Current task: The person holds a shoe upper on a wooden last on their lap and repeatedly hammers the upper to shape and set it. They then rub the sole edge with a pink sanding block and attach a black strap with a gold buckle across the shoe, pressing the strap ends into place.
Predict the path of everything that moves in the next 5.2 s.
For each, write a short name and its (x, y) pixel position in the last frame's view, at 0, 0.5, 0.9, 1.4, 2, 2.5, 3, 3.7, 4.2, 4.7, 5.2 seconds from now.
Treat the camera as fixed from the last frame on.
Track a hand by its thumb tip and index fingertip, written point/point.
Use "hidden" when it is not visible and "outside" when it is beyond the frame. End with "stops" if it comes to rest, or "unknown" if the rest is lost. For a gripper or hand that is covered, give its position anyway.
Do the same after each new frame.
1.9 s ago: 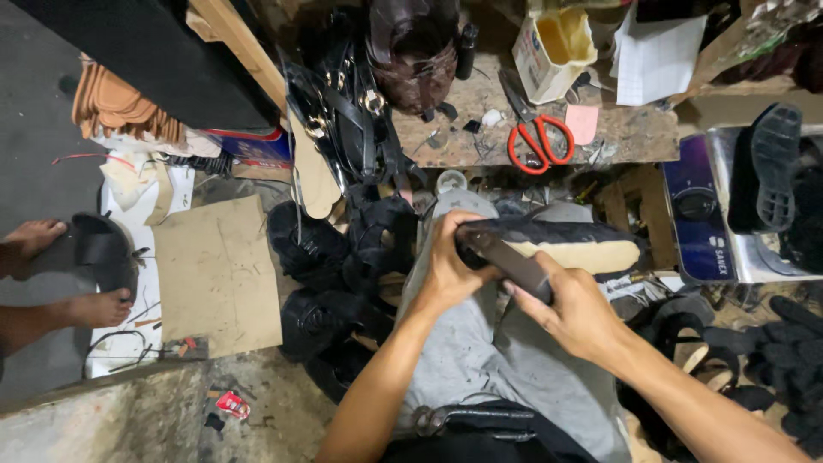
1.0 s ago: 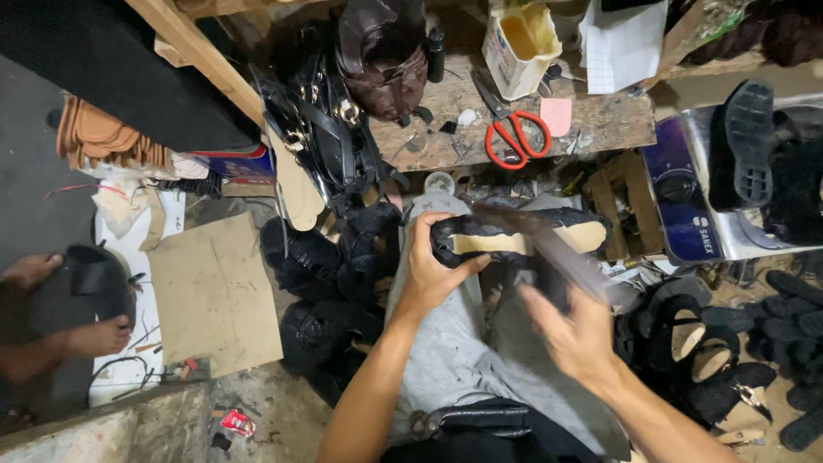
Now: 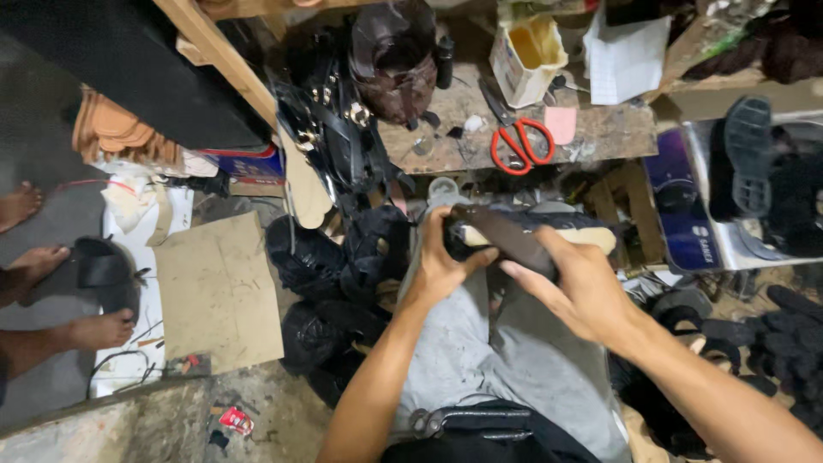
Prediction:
black shoe upper on wooden last: (532, 237) (519, 244) (522, 246) (518, 247) (535, 275) (528, 281) (527, 304) (486, 281) (448, 268) (430, 264) (472, 331)
cobbler's hammer with black handle: (517, 247) (609, 206) (634, 242) (681, 304) (696, 374) (671, 396) (675, 321) (596, 307) (755, 352) (633, 198) (614, 137)
left hand: (494, 255)/(462, 214) (485, 258)/(456, 214) (500, 263)/(478, 209) (517, 279)/(542, 199) (553, 316)/(530, 206) (537, 324)/(525, 220) (545, 350)/(526, 250) (487, 329)/(468, 264) (422, 268)/(414, 257) (349, 270)/(362, 249) (427, 343)/(429, 305)
right hand: (517, 278)/(532, 259) (588, 241)/(590, 259) (616, 276)/(616, 287) (646, 341)/(643, 330) (642, 395)/(643, 369) (633, 386)/(634, 364) (650, 356)/(638, 372) (571, 347)/(548, 354) (720, 376)/(656, 351) (613, 235)/(600, 246) (610, 162)/(632, 146)

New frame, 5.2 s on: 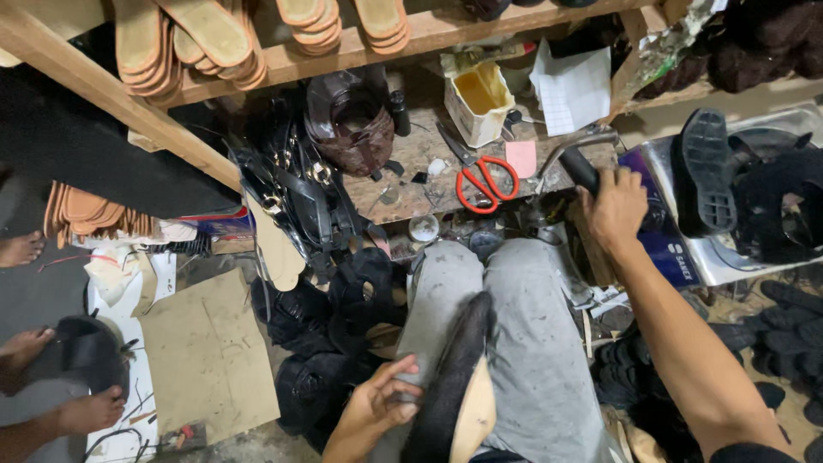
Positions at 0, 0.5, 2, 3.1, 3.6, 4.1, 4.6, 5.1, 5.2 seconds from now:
black shoe upper on wooden last: (458, 386) (492, 390) (457, 293) (469, 328) (477, 335) (459, 348) (469, 344) (471, 354) (456, 338)
left hand: (410, 407)/(412, 360) (505, 409)/(470, 339) (411, 264)/(454, 245) (422, 268)/(452, 254) (424, 291)/(471, 278) (421, 334)/(469, 330) (432, 358)/(485, 362) (427, 343)/(489, 341) (420, 348)/(490, 324)
right hand: (577, 188)/(596, 170) (562, 346)/(562, 326) (514, 394)/(508, 355) (464, 429)/(503, 356) (504, 462)/(499, 390) (497, 462)/(476, 407) outside/(488, 455) outside/(518, 420) outside/(540, 401)

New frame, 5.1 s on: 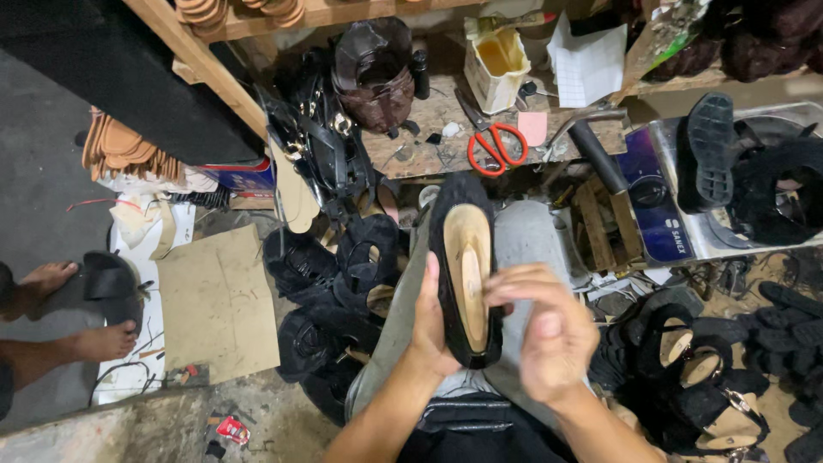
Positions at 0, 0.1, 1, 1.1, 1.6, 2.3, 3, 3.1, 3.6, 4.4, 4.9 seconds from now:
black shoe upper on wooden last: (465, 270) (453, 247) (467, 277) (469, 268) (400, 243) (412, 211) (417, 181) (420, 183) (440, 198) (495, 226) (479, 226)
metal pincer pliers: (468, 415) (468, 415) (468, 415) (468, 415) (423, 412) (519, 274) (564, 105) (579, 114) stops
left hand: (425, 258)/(483, 260) (419, 252)/(485, 239) (404, 189)/(481, 197) (399, 200)/(472, 196) (355, 225)/(410, 209) (374, 186)/(421, 180) (375, 163)/(418, 152) (380, 168)/(423, 156) (406, 169)/(442, 159) (459, 249)/(437, 162) (433, 238)/(416, 196)
right hand: (534, 320)/(500, 292) (499, 333)/(521, 278) (477, 346)/(508, 303) (478, 338)/(511, 288) (440, 422)/(445, 389) (535, 265)/(520, 280) (568, 121)/(573, 108) (556, 134)/(558, 123) (560, 244)/(557, 238) (559, 150)/(551, 133) (534, 147)/(526, 101)

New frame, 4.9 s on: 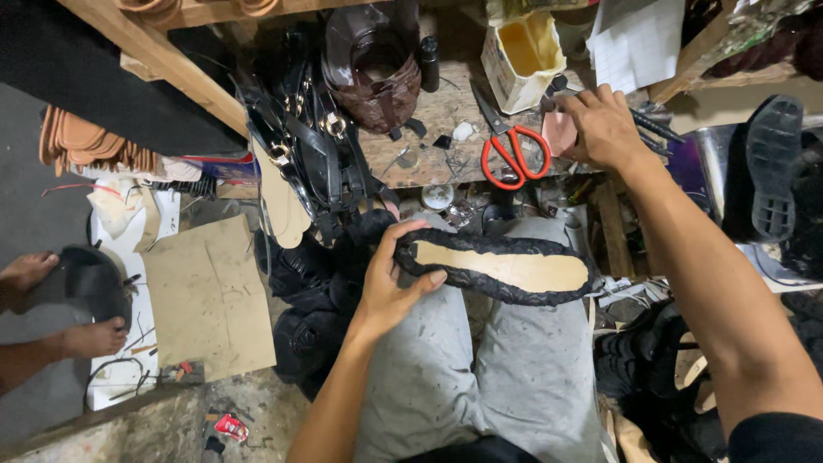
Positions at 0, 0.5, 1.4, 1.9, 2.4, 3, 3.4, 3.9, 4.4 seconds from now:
black shoe upper on wooden last: (496, 266) (489, 267) (502, 275) (489, 279) (480, 282) (490, 284) (497, 275) (504, 269) (497, 279)
pink heel-shaped piece: (558, 131) (572, 150) (462, 279) (436, 281) stops
left hand: (442, 278)/(423, 226) (441, 288)/(412, 236) (441, 312)/(427, 241) (438, 311)/(427, 247) (440, 312)/(426, 249) (436, 307)/(429, 253) stops
right hand: (560, 155)/(554, 100) (593, 149)/(611, 130) (473, 312)/(491, 249) (454, 311)/(455, 255) (453, 311)/(456, 241) (517, 277)/(534, 221) (821, 26)/(819, 13) (778, 14)/outside (778, 247)/(788, 233)

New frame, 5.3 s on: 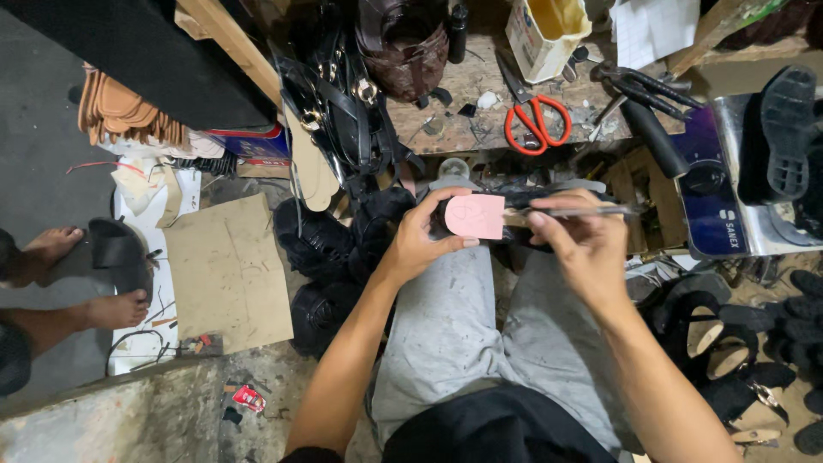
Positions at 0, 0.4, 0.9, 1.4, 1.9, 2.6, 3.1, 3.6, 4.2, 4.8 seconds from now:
black shoe upper on wooden last: (517, 216) (522, 221) (523, 223) (521, 220) (505, 228) (509, 250) (517, 241) (513, 248) (538, 229) (490, 276)
pink heel-shaped piece: (475, 216) (472, 219) (471, 220) (470, 219) (457, 222) (456, 234) (470, 222) (599, 66) stops
pen: (579, 211) (559, 206) (553, 213) (547, 214) (622, 188) hidden hidden hidden hidden hidden
left hand: (473, 245)/(467, 194) (471, 245)/(464, 195) (473, 243)/(466, 195) (473, 244)/(465, 194) (465, 245)/(457, 196) (471, 242)/(458, 196) (475, 246)/(458, 191) (469, 246)/(454, 194) (523, 257)/(538, 186) (444, 239)/(463, 198)
right hand: (538, 219)/(538, 208) (523, 209)/(525, 207) (519, 216)/(519, 217) (517, 217)/(517, 219) (595, 171)/(582, 161) outside (511, 224)/(508, 188) (615, 125)/(632, 91) (678, 261)/(693, 250) (515, 360)/(536, 310)

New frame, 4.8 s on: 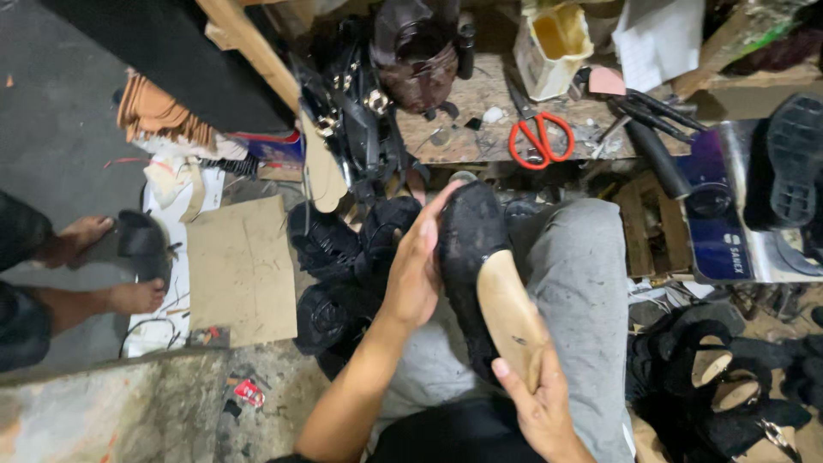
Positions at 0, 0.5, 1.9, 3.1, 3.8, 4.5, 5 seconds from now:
black shoe upper on wooden last: (491, 286) (464, 318) (477, 360) (477, 360) (477, 360) (477, 360) (516, 381)
black strap with gold buckle: hidden hidden hidden (471, 298) (456, 381) (456, 393) (492, 416)
left hand: (430, 233)/(453, 197) (414, 237)/(440, 228) (383, 107)/(367, 85) (403, 323)/(412, 313) (378, 380)/(386, 380) (409, 387)/(412, 390) (437, 406)/(439, 403)
right hand: (500, 363)/(525, 315) (449, 419)/(471, 340) (543, 289)/(544, 271) (495, 288)/(480, 286) (513, 373)/(510, 372) (493, 386)/(491, 388) (515, 407)/(502, 381)

